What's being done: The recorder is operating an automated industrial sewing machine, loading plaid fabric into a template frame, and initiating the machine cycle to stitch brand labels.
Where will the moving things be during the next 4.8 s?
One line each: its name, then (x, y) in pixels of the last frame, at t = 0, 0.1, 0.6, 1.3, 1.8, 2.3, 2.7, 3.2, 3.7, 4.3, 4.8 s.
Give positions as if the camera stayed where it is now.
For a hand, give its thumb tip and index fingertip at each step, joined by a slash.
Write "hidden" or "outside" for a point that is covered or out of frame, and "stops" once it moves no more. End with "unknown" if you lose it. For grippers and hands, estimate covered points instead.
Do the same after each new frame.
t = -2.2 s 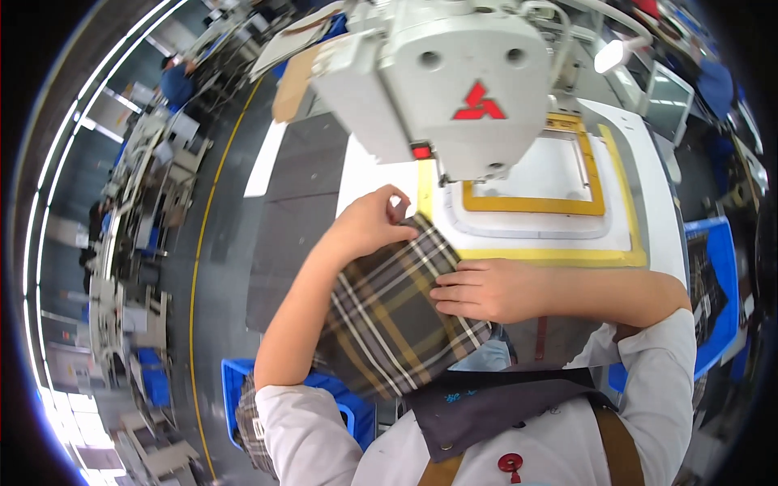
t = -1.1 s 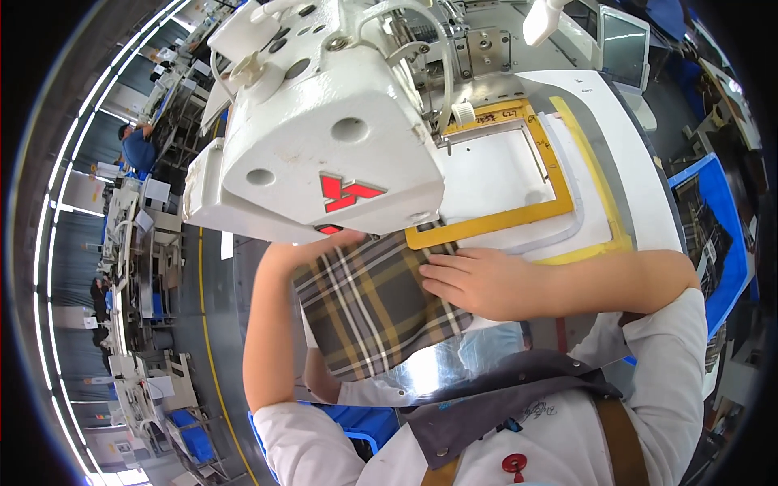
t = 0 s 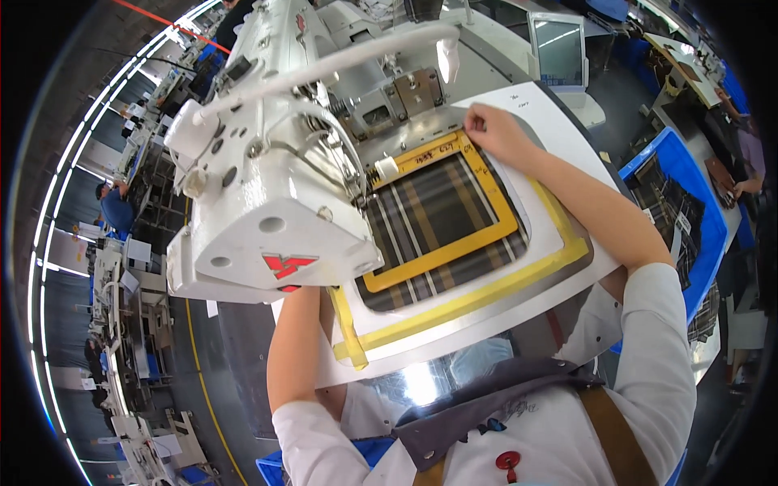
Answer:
plaid fabric panel: (435, 225) (435, 219) (431, 219) (451, 205) (489, 241) stops
small plaid piece with brand label: hidden hidden hidden hidden (648, 210) (640, 208) (650, 206) (481, 201) (430, 215) (441, 211) (445, 207)
left hand: (313, 253)/(309, 236) (315, 252)/(311, 236) (414, 341)/(407, 302) (409, 346)/(400, 308) (391, 336)/(388, 309) (391, 336)/(390, 311) (403, 339)/(401, 310) (358, 312)/(353, 290) (366, 235)/(363, 217) (369, 247)/(365, 228) (375, 235)/(374, 206)
right hand: (468, 136)/(470, 131) (464, 124)/(466, 120) (513, 290)/(504, 264) (501, 302)/(498, 268) (657, 191)/(661, 189) (642, 203)/(649, 190) (656, 174)/(658, 172) (511, 147)/(500, 146) (464, 173)/(452, 156) (410, 299)/(394, 280) (414, 287)/(403, 272)

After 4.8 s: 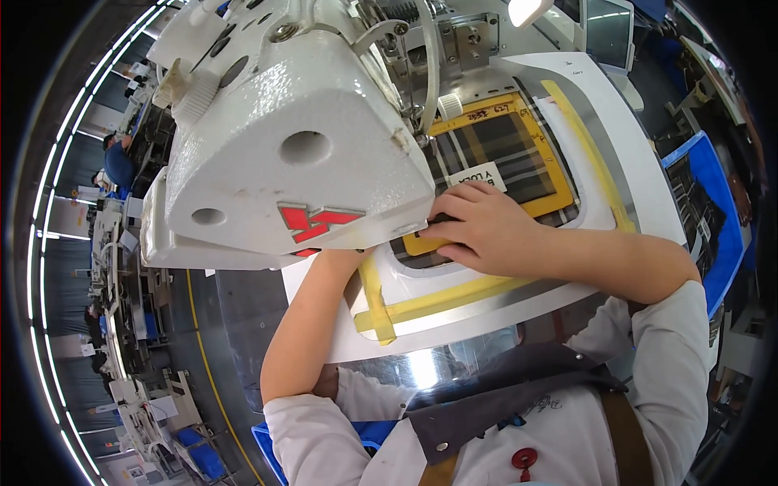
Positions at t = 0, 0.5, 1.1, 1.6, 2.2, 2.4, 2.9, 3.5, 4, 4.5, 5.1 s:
small plaid piece with brand label: (484, 168) (484, 165) (480, 154) (481, 165) (455, 199) (455, 198) (466, 183) stops
left hand: (400, 191)/(401, 159) (401, 185)/(401, 158) (384, 170)/(389, 157) (376, 175)/(385, 154) (363, 202)/(372, 184) (368, 194)/(367, 181) (415, 232)/(415, 200) (435, 222)/(439, 187) (440, 219)/(443, 187) (434, 222)/(435, 193) (487, 210)/(479, 167)
right hand: (443, 254)/(432, 236) (449, 253)/(432, 236) (445, 239)/(431, 225) (447, 251)/(433, 236) (426, 197)/(414, 172) (428, 200)/(413, 174) (521, 170)/(512, 138) (528, 168)/(517, 140) (527, 167)/(516, 141) (520, 178)/(513, 148) (520, 182)/(508, 150)

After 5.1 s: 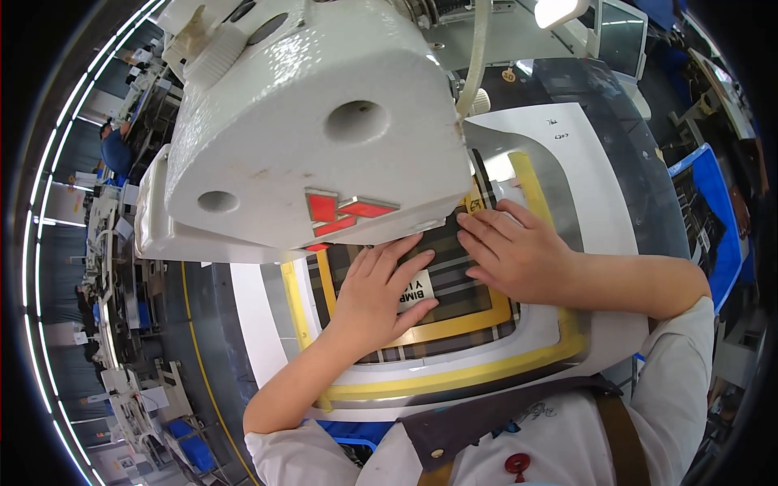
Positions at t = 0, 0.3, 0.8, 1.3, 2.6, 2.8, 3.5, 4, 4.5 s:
small plaid piece with brand label: (411, 273) (456, 267) (438, 299) (425, 275) hidden hidden hidden (279, 426) (279, 426)
left hand: (430, 300)/(427, 254) (442, 300)/(441, 250) (450, 300)/(442, 245) (448, 338)/(453, 310) (441, 275)/(437, 240) (430, 262)/(416, 232) (443, 267)/(436, 232) (405, 313)/(405, 300) (420, 345)/(422, 335)
right hand: (476, 271)/(467, 233) (473, 276)/(461, 238) (491, 323)/(480, 301) (488, 325)/(477, 306) (487, 240)/(479, 227) (486, 228)/(478, 217) (494, 241)/(489, 230) (471, 245)/(465, 240) (544, 243)/(542, 238)

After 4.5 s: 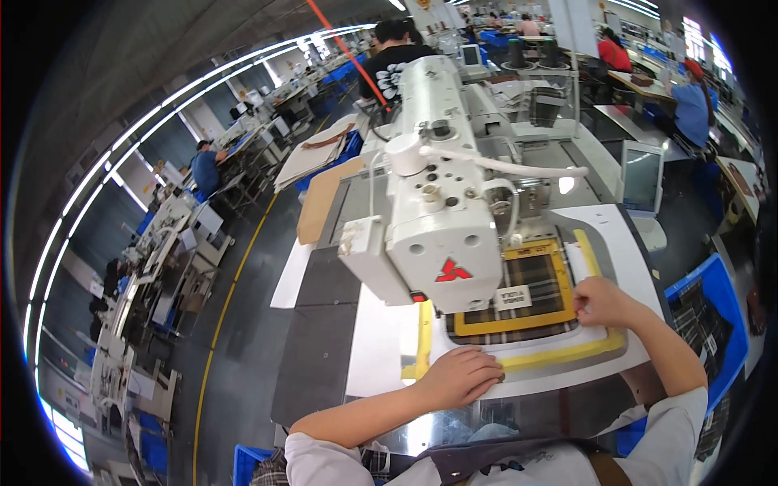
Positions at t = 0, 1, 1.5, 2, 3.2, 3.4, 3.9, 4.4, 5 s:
plaid fabric panel: (511, 330) (379, 350) outside hidden hidden hidden hidden hidden hidden
small plaid piece with brand label: (511, 289) (385, 371) outside hidden hidden hidden hidden hidden hidden
long white strip: hidden hidden hidden hidden (679, 435) (696, 424) (591, 428) (516, 414) (537, 421)
left hand: (493, 379)/(497, 370) (361, 370)/(381, 351) (277, 463)/(255, 457) (532, 381)/(546, 373) (518, 374)/(524, 368) (522, 378)/(528, 372) (580, 443)/(611, 401) (491, 415)/(487, 409) (502, 385)/(505, 344)
right hand: (582, 316)/(581, 312) (612, 342)/(614, 332) (599, 333)/(600, 328) (726, 361)/(727, 352) (681, 424)/(682, 424) (697, 421)/(697, 425) (595, 429)/(597, 415) (539, 404)/(543, 395) (512, 328)/(523, 325)

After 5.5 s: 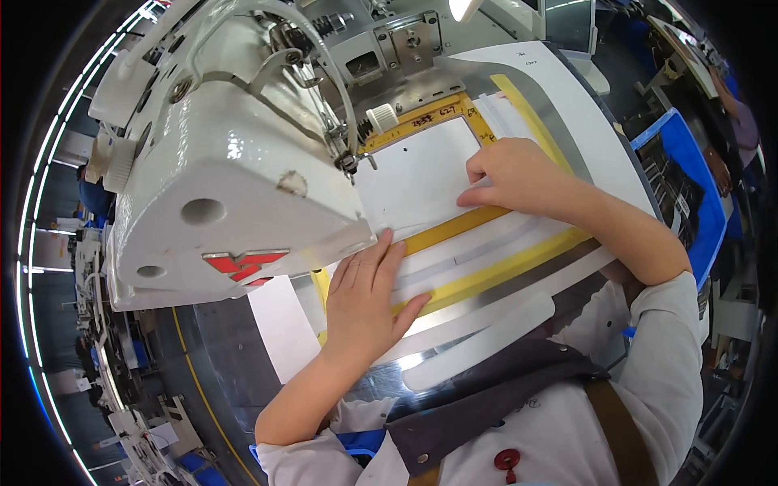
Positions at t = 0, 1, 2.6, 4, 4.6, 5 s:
long white strip: (481, 344) (481, 344) (499, 341) (486, 347) stops
plaid fabric panel: hidden hidden (281, 430) (330, 317) (340, 310) (334, 316)
left hand: (420, 297)/(400, 243) (443, 328)/(443, 303) (267, 432)/(266, 419) (306, 226)/(292, 211) (302, 217)/(291, 196) (279, 288)/(266, 257)
right hand: (463, 203)/(488, 187) (488, 180)/(494, 176) (542, 345)/(512, 332) (398, 293)/(367, 285) (406, 294)/(376, 279) (413, 298)/(381, 281)

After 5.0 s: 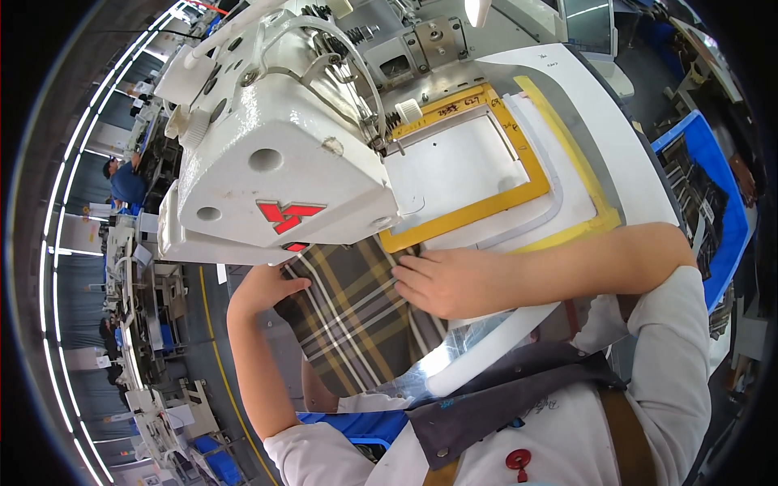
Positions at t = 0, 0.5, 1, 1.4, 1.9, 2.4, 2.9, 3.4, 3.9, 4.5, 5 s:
plaid fabric panel: (359, 310) (347, 327) (354, 331) (358, 330) (358, 329) (354, 331) (401, 269) (458, 222) (457, 177) (455, 173) (450, 173)
left hand: (309, 282)/(299, 253) (324, 259)/(314, 245) (326, 260)/(311, 246) (328, 260)/(314, 246) (327, 254)/(316, 241) (333, 238)/(322, 224) (335, 246)/(331, 229) (342, 206)/(336, 195) (332, 216)/(326, 205) (434, 313)/(424, 268) (423, 316)/(414, 280)
right hand: (432, 296)/(403, 279) (432, 299)/(410, 291) (506, 197)/(502, 186) (440, 238)/(425, 220) (494, 220)/(481, 201) (420, 314)/(394, 306) (492, 260)/(479, 246) (557, 153)/(554, 145) (489, 79)/(491, 76) (536, 269)/(530, 237) (524, 280)/(519, 242)

